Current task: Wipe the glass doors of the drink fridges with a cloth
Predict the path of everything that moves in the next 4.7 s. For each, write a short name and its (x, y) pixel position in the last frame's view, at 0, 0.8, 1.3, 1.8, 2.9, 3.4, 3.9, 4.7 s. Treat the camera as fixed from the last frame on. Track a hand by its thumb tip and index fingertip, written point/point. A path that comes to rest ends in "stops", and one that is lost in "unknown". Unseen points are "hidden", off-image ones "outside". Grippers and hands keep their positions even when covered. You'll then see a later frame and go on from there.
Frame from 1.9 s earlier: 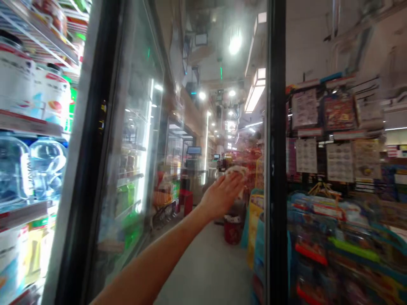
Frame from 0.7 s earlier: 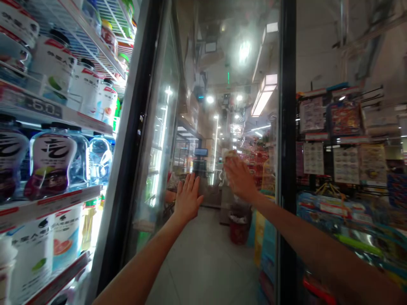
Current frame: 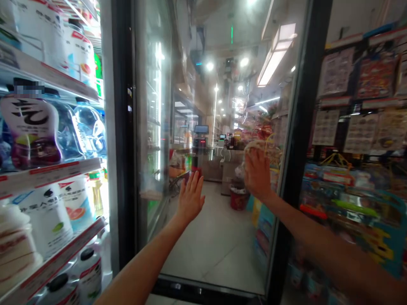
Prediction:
white cleaning cloth: (255, 152) (172, 158) (154, 191) (162, 192) (234, 196) (262, 188) (235, 176) (204, 168)
left hand: (201, 195)/(202, 177) (156, 204)/(157, 188) (142, 208)/(139, 192) (148, 206)/(149, 188) (207, 205)/(206, 187) (208, 208)/(208, 189) (207, 214)/(207, 193) (183, 220)/(183, 200)
right hand: (245, 176)/(242, 161) (177, 176)/(169, 168) (161, 199)/(152, 195) (167, 203)/(159, 198) (242, 208)/(228, 204) (261, 208)/(250, 195) (236, 200)/(227, 190) (205, 191)/(197, 183)

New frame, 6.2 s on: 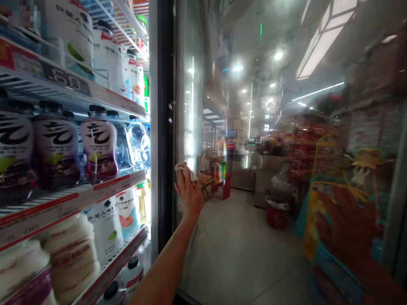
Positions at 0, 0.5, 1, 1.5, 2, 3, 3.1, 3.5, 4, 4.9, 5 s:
white cleaning cloth: (185, 173) (204, 156) (224, 160) (260, 150) (279, 159) (190, 144) (221, 140) (189, 124) (206, 122) (257, 121) (303, 132)
left hand: (200, 182)/(190, 170) (217, 169)/(210, 155) (233, 173)/(230, 157) (267, 173)/(272, 157) (274, 180)/(284, 164) (204, 153)/(197, 141) (225, 155)/(226, 140) (204, 132)/(199, 121) (218, 133)/(213, 119) (268, 140)/(267, 123) (298, 155)/(308, 138)
right hand: (313, 209)/(318, 190) (334, 207)/(341, 187) (345, 208)/(355, 189) (352, 215)/(364, 194) (349, 214)/(362, 194) (299, 168)/(296, 149) (299, 168)/(296, 150) (303, 170)/(300, 150) (326, 163)/(325, 143) (371, 158)/(396, 124) (369, 159)/(391, 126)

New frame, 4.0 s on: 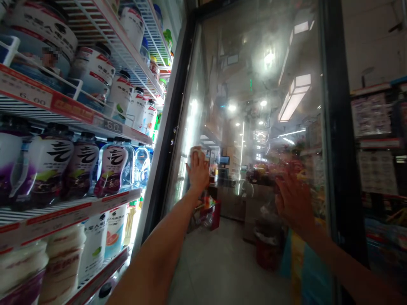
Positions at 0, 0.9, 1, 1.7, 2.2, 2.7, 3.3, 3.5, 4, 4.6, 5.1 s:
white cleaning cloth: (197, 156) (232, 159) (262, 171) (271, 178) (307, 177) (279, 157) (274, 213) (292, 198) (240, 249) (214, 214) (207, 230)
left hand: (205, 164)/(203, 153) (240, 174)/(240, 161) (259, 187)/(265, 175) (270, 194)/(270, 176) (223, 198)/(215, 180) (222, 199)/(215, 182) (220, 219)/(214, 199) (221, 223)/(215, 201) (215, 239)/(212, 217) (186, 256)/(193, 237) (221, 254)/(214, 232)
right hand: (277, 194)/(275, 180) (298, 193)/(303, 173) (297, 193)/(302, 174) (278, 197)/(274, 177) (291, 186)/(293, 170) (270, 173)/(269, 158) (280, 222)/(269, 208) (285, 221)/(282, 204) (246, 260)/(234, 247) (214, 239)/(205, 227) (215, 253)/(211, 241)

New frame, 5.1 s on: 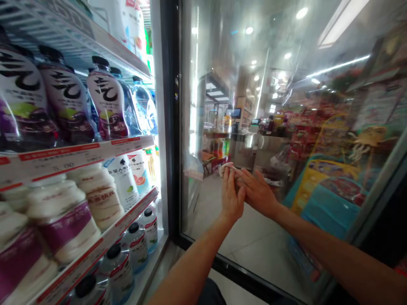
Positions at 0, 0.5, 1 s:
white cleaning cloth: (229, 171) (202, 160) (198, 167)
left hand: (244, 190)/(237, 173) (214, 162)/(203, 152) (207, 169)/(196, 159)
right hand: (238, 189)/(233, 180) (272, 178)/(266, 167) (274, 178)/(267, 170)

